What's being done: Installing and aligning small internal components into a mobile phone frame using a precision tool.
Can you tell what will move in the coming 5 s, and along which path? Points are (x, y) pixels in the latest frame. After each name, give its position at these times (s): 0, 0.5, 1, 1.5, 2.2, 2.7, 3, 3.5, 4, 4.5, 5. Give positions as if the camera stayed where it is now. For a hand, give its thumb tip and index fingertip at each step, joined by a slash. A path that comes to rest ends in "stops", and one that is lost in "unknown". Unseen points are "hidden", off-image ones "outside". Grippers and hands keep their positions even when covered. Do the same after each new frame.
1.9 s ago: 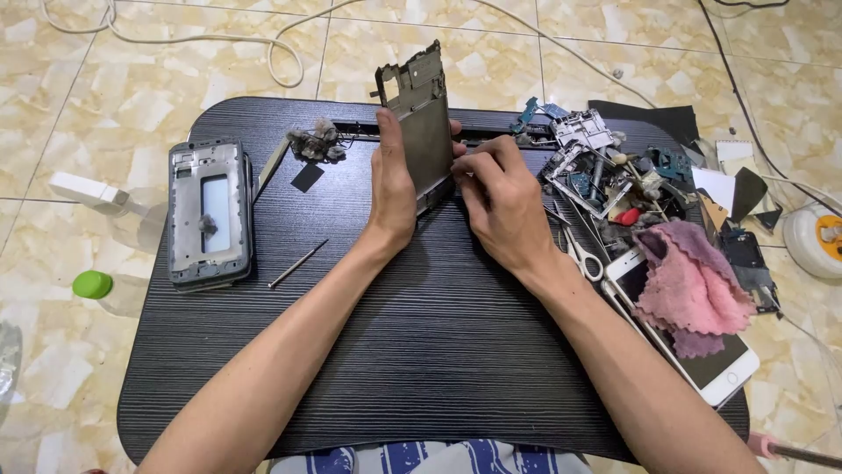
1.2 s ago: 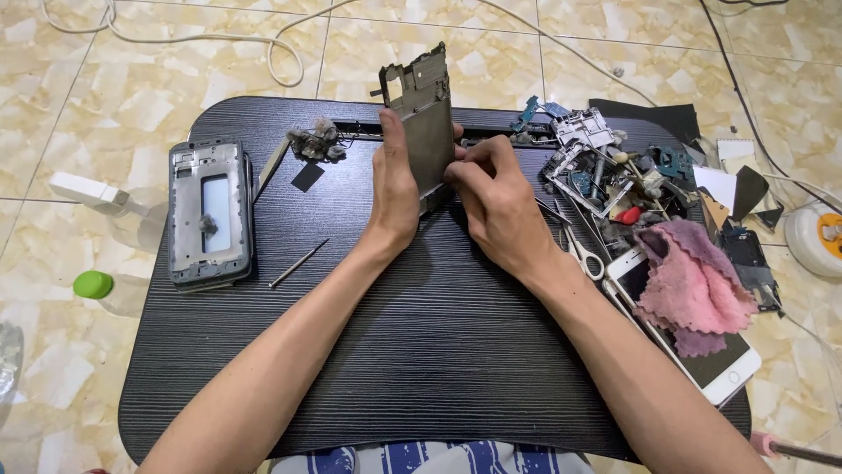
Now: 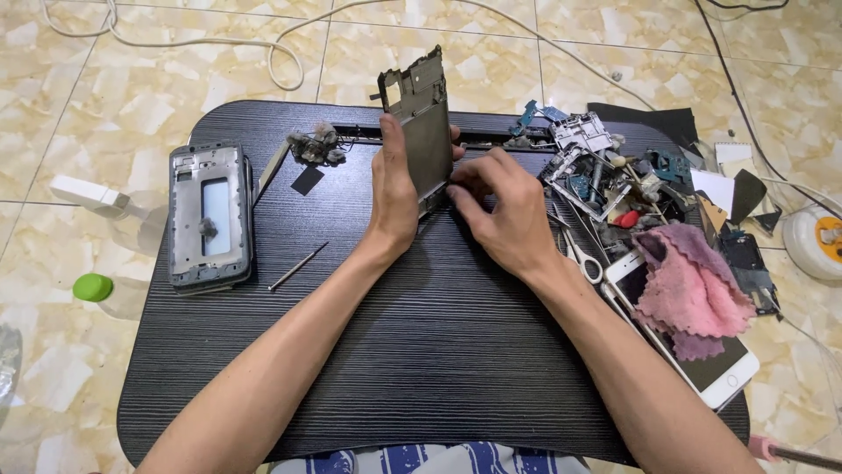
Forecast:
right hand: (452, 186)/(455, 179) (459, 173)/(447, 174) (455, 171)/(450, 174) (460, 176)/(454, 175) (459, 178)/(452, 177) (460, 181)/(453, 177) (451, 181)/(443, 179) (449, 186)/(442, 182) (478, 168)/(471, 167) (454, 178)/(447, 178) (459, 176)/(456, 176)

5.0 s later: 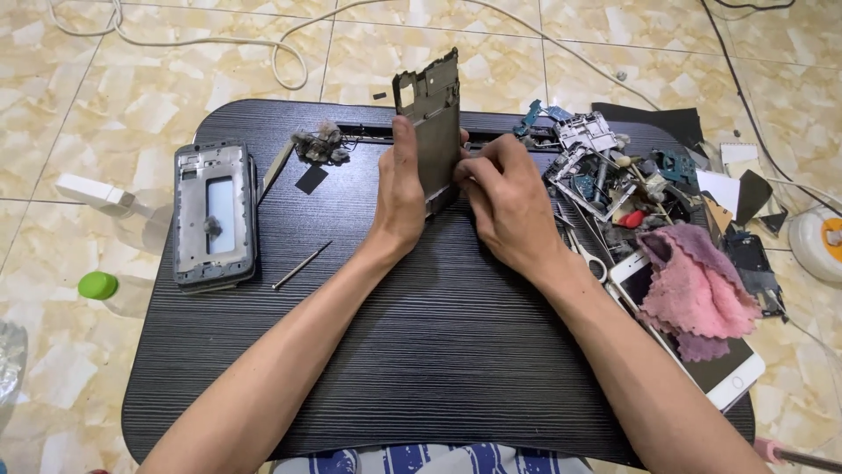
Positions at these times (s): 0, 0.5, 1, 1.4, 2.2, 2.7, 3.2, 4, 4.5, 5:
right hand: (463, 176)/(460, 177) (463, 181)/(457, 179) (486, 167)/(477, 168) (467, 176)/(461, 174) (461, 178)/(451, 184) (455, 181)/(452, 183) (460, 179)/(459, 180) (462, 183)/(454, 179) (460, 177)/(451, 177) (460, 176)/(454, 181)

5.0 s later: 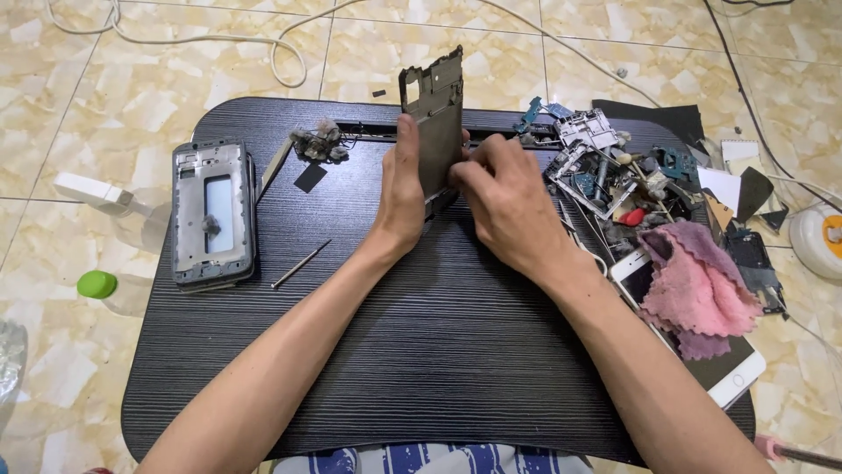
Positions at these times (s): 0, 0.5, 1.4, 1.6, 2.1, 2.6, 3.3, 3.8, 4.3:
left hand: (398, 120)/(472, 137) (401, 123)/(473, 141) (394, 121)/(463, 149) (395, 121)/(461, 152) (405, 125)/(471, 139) (400, 123)/(469, 139) (404, 123)/(472, 147) stops
right hand: (461, 174)/(455, 179) (458, 179)/(460, 183) (439, 185)/(445, 188) (447, 184)/(452, 188) (449, 186)/(452, 189) (449, 183)/(451, 188) (444, 192)/(448, 198) (440, 197)/(443, 198) (453, 185)/(458, 189)

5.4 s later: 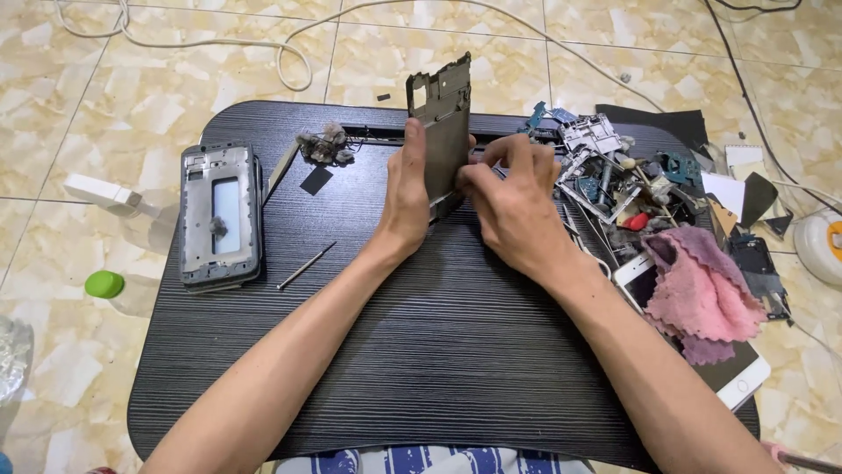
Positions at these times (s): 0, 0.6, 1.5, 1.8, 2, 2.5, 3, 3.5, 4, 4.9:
gray metal phone midframe plate: (443, 141) (440, 141) (443, 141) (445, 140) (435, 142) (429, 142) stops
left hand: (406, 125)/(477, 141) (401, 125)/(471, 142) (408, 126)/(476, 141) (408, 125)/(475, 141) (394, 123)/(463, 137) (388, 121)/(461, 135) (385, 120)/(460, 132) (382, 118)/(457, 129) (384, 118)/(459, 131) (391, 121)/(452, 114)
right hand: (464, 181)/(468, 181) (467, 189)/(465, 179) (459, 185)/(459, 189) (456, 187)/(459, 195) (453, 194)/(453, 198) (462, 179)/(460, 178) (456, 176)/(458, 177) (431, 200)/(432, 201) (445, 187)/(447, 188) (448, 189)/(452, 187)

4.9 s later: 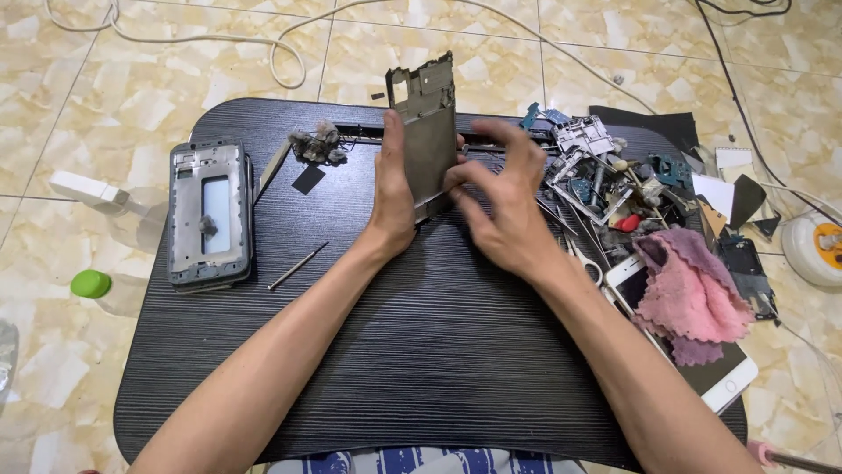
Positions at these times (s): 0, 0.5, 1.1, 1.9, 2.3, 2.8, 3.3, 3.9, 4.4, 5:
gray metal phone midframe plate: (425, 141) (425, 142) (411, 135) (318, 179) (328, 190) (364, 185) (344, 180) (381, 144) stops
metal tweezers: hidden hidden hidden (437, 183) (337, 159) (216, 222) (363, 174) (441, 184) (445, 183) (413, 212)
small gray cotton wad: (208, 226) (208, 226) (208, 226) (208, 226) (208, 226) (209, 225) (338, 167) (418, 174) (423, 173) (391, 205)
left hand: (389, 121)/(449, 114) (383, 117)/(455, 123) (358, 107)/(434, 111) (250, 174)/(322, 141) (263, 166)/(338, 154) (298, 173)/(358, 155) (280, 152)/(345, 135) (313, 117)/(409, 115) (322, 125)/(416, 124) (314, 122)/(407, 115)
right hand: (445, 189)/(449, 187) (442, 186)/(440, 188) (466, 216)/(469, 215) (439, 182)/(435, 172) (354, 197)/(332, 177) (255, 223)/(250, 216) (400, 182)/(382, 169) (468, 189)/(447, 183) (472, 191)/(451, 182) (442, 218)/(421, 213)

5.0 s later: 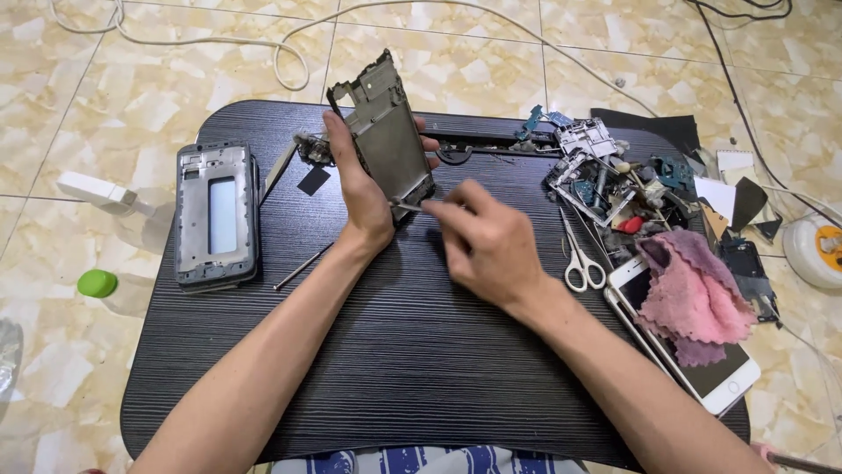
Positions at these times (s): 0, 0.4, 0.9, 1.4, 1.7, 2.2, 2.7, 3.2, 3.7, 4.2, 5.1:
gray metal phone midframe plate: (387, 142) (386, 144) (388, 147) (396, 145) (388, 146) (388, 149) (393, 149) (392, 146) (386, 147) (398, 166) (417, 175)
metal tweezers: (418, 209) (414, 213) (437, 205) (438, 200) (418, 212) (435, 200) (435, 204) (449, 189) (448, 185) (447, 188) (451, 160)
small gray cotton wad: (396, 203) (392, 205) (419, 201) (418, 197) (396, 205) (414, 198) (416, 198) (430, 179) (428, 177) (430, 179) (437, 150)
left hand: (320, 121)/(412, 114) (319, 122)/(410, 121) (318, 122)/(414, 122) (330, 127)/(425, 103) (318, 121)/(414, 101) (317, 119)/(414, 108) (324, 126)/(417, 107) (327, 126)/(415, 106) (316, 124)/(410, 111) (341, 109)/(418, 135) (388, 109)/(447, 170)
right hand: (446, 216)/(425, 211) (441, 223)/(422, 217) (452, 216)/(436, 211) (460, 209)/(446, 203) (447, 216)/(427, 212) (461, 205)/(442, 204) (458, 209)/(442, 206) (474, 198)/(455, 192) (473, 193)/(457, 188) (471, 191)/(452, 186) (473, 173)/(457, 163)

